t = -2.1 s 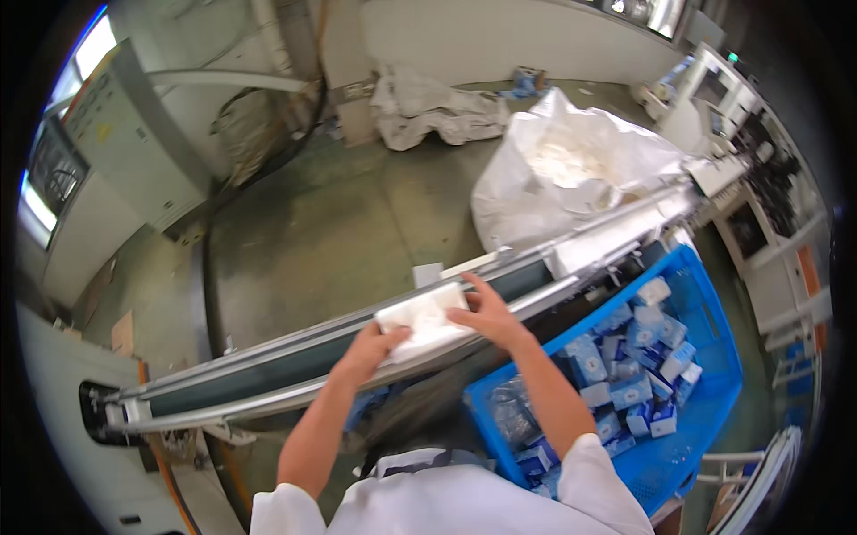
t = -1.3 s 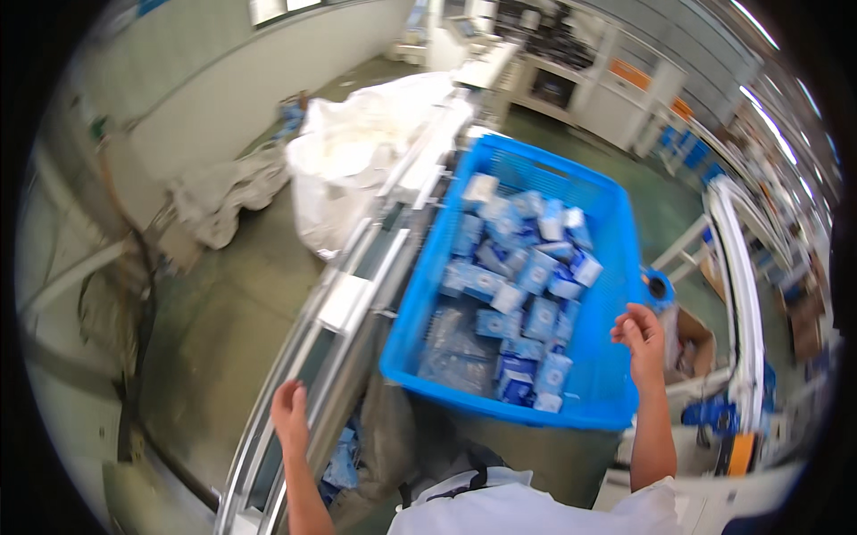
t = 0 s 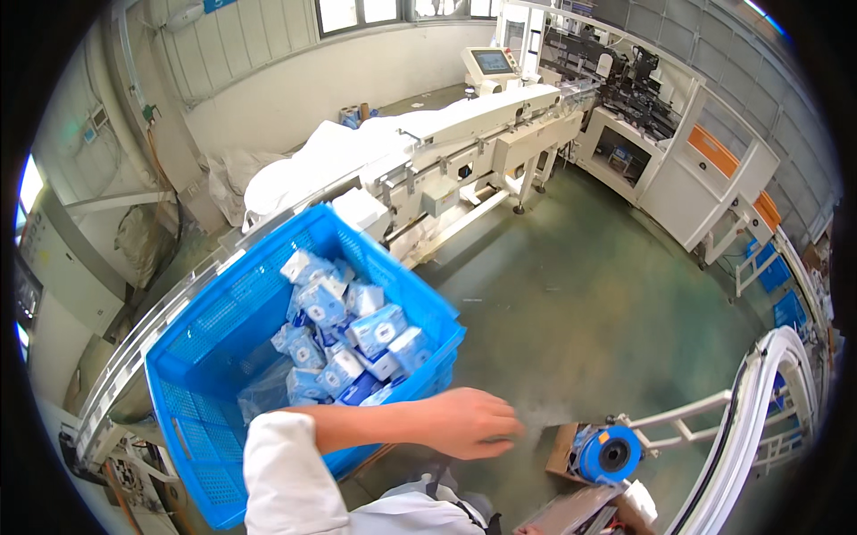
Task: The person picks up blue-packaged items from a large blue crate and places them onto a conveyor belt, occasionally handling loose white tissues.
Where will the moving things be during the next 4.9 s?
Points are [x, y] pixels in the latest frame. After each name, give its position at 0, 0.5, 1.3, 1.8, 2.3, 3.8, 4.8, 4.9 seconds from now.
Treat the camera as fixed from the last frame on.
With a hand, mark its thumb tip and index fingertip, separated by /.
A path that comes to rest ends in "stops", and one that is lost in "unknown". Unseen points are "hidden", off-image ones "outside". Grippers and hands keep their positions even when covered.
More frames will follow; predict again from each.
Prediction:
left hand: [506, 444]/[517, 434] [625, 316]/[621, 315] [716, 271]/[716, 273] [724, 307]/[722, 308] [777, 311]/[775, 312] [807, 322]/[806, 321] stops
right hand: [529, 528]/[525, 525] [629, 424]/[627, 424] [703, 376]/[700, 377] [747, 358]/[746, 359] [795, 333]/[796, 335] [810, 326]/[809, 326] [804, 332]/[807, 332] [803, 333]/[805, 333]

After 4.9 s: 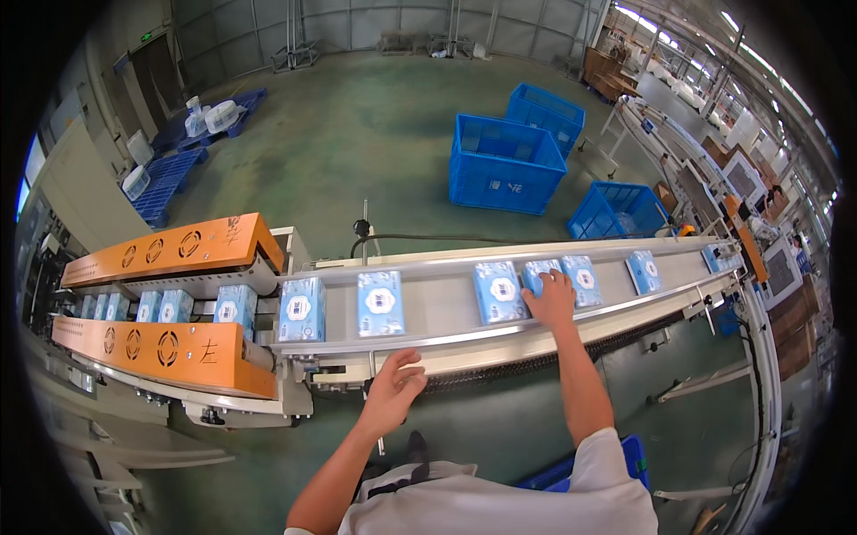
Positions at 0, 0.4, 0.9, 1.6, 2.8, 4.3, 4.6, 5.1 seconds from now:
blue tissue pack: [542, 282] [602, 278] [602, 278] [602, 278] hidden hidden hidden hidden
blue tissue pack: [498, 292] [524, 274] [495, 302] [515, 291] hidden hidden hidden hidden
blue tissue pack: [234, 306] [234, 306] [234, 306] [436, 298] [473, 336] [455, 356] [453, 359] [408, 302]
left hand: [422, 378]/[415, 352] [449, 371]/[445, 350] [483, 356]/[463, 320] [438, 382]/[433, 358] [476, 373]/[443, 317] [408, 343]/[453, 335] [444, 351]/[429, 337] [347, 460]/[348, 438]
right hand: [521, 295]/[538, 271] [532, 286]/[540, 259] [508, 315]/[511, 278] [436, 314]/[453, 280] [512, 338]/[471, 306] [468, 382]/[469, 329] [477, 365]/[473, 321] [426, 302]/[444, 272]

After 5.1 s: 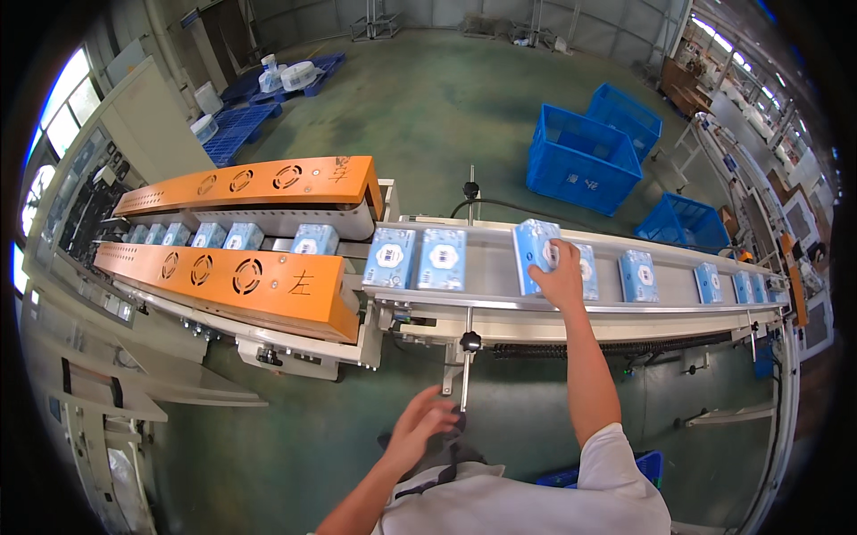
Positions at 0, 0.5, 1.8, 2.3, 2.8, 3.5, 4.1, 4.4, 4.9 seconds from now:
blue tissue pack: [537, 257] [583, 314] hidden hidden hidden hidden hidden hidden hidden
left hand: [435, 410]/[436, 389] [262, 494]/[270, 483] unknown
right hand: [535, 267]/[553, 242] [423, 329]/[438, 321] outside outside unknown

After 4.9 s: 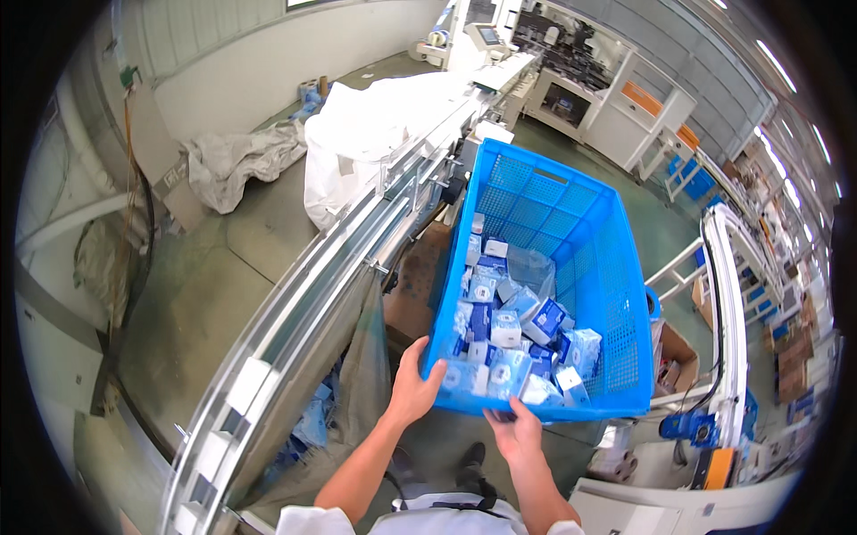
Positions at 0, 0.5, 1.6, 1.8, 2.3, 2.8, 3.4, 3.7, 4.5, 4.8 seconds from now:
large blue plastic crate: [542, 288] [520, 286] [511, 293] stops
tissue stack with removable blue wrapping: hidden hidden [530, 317] [540, 295] [394, 392] [301, 454] [310, 471] [305, 471] [341, 503] [354, 523]
left hand: [443, 359]/[426, 334] [394, 312]/[386, 305] [323, 406]/[305, 395] [336, 400]/[325, 388] [322, 398]/[357, 372] [282, 457]/[297, 426] [298, 476]/[300, 441] [288, 475]/[296, 440] [321, 527]/[309, 486] outside/[333, 505]
right hand: [515, 396]/[512, 389] [560, 388]/[543, 388] [521, 338]/[520, 326] [551, 286]/[552, 281] [414, 347]/[397, 351] [324, 459]/[308, 430] [319, 463]/[318, 452] [313, 460]/[316, 457] [352, 444]/[339, 452] [354, 463]/[356, 473]

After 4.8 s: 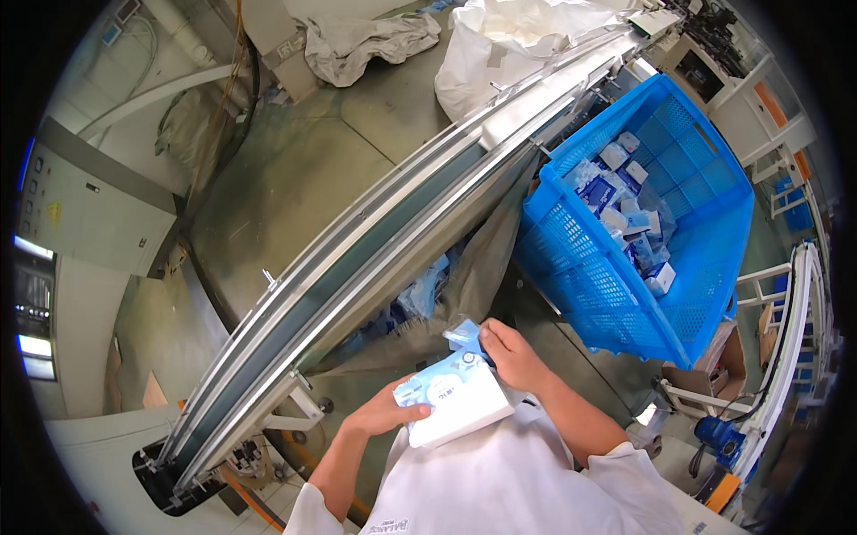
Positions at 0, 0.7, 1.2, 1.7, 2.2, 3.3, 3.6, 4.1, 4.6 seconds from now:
tissue stack with removable blue wrapping: [453, 399] [497, 342] [534, 377] [508, 268] [476, 310] [449, 363] [535, 364] [469, 338] [465, 334]
left hand: [427, 412]/[430, 375] [428, 340]/[422, 318] [422, 288]/[415, 284] [444, 300]/[451, 293] [476, 333]/[449, 282] [443, 363]/[445, 299] [363, 283]/[369, 265] [390, 293]/[400, 276] [411, 376]/[419, 307]
right hand: [484, 326]/[478, 339] [521, 355]/[537, 302] [551, 384]/[569, 346] [528, 313]/[551, 269] [486, 322]/[495, 268] [493, 368]/[491, 295] [537, 314]/[553, 262] [519, 363]/[534, 272] [508, 332]/[508, 270]

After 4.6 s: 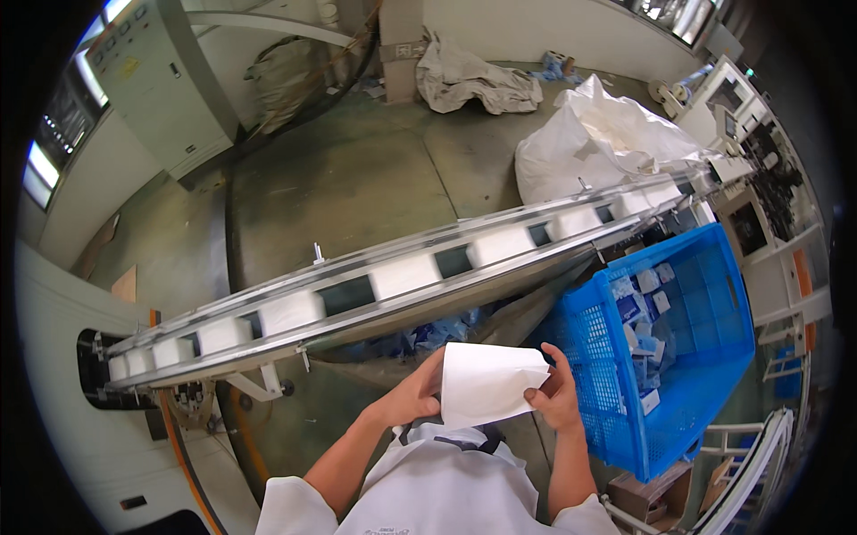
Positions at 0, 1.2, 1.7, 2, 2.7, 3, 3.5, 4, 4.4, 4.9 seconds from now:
tissue stack with removable blue wrapping: [491, 384] [251, 340] [258, 330] hidden hidden hidden hidden hidden hidden hidden
tissue stack with removable blue wrapping: hidden hidden hidden hidden [643, 298] [685, 318] [607, 251] [522, 375] [503, 383] [534, 415]
left hand: [443, 402]/[459, 346] [230, 350]/[236, 329] [231, 332]/[229, 334] [255, 311]/[257, 306] [540, 341]/[533, 328] [676, 296]/[660, 277] [592, 267]/[572, 249] [485, 384]/[490, 361] [458, 396]/[459, 364] [420, 353]/[410, 345]
right hand: [523, 395]/[543, 346] [308, 300]/[297, 312] [350, 309]/[345, 308] [655, 323]/[653, 316] [635, 310]/[651, 286] [709, 347]/[723, 299] [657, 277]/[646, 263] [514, 326]/[513, 318] [518, 396]/[534, 337] [556, 394]/[593, 343]

